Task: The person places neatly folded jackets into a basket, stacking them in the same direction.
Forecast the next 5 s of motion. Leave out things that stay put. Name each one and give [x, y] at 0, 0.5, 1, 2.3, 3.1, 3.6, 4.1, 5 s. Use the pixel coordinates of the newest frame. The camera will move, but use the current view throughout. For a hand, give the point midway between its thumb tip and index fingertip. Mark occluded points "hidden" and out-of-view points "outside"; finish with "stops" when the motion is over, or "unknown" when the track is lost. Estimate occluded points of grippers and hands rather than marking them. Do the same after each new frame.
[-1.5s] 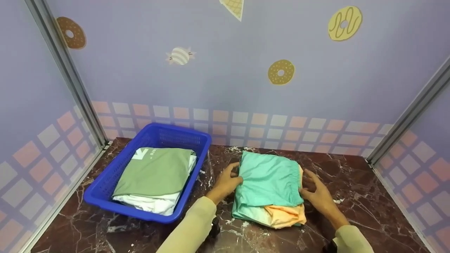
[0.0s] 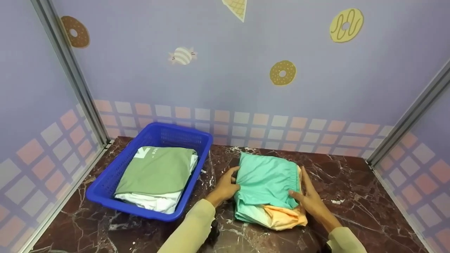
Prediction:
stack of folded turquoise and peach clothes: [269, 190] [270, 191] [271, 191] [243, 172] [202, 155] [175, 156] [154, 166] [149, 170]
left hand: [237, 174] [238, 171] [240, 167] [209, 154] [170, 133] [147, 132] [129, 142] [124, 151]
right hand: [293, 175] [292, 176] [297, 172] [272, 154] [233, 138] [209, 140] [189, 149] [183, 157]

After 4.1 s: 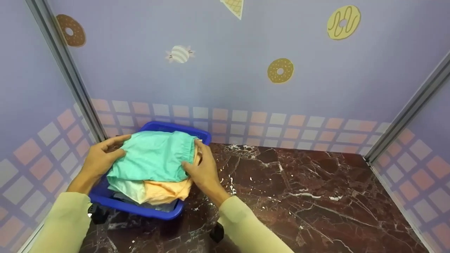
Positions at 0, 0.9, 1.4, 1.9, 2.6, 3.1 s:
left hand: [127, 141] [123, 150] [126, 151] [125, 146] [126, 155] [123, 160]
right hand: [187, 148] [181, 155] [178, 156] [177, 154] [176, 161] [178, 157]

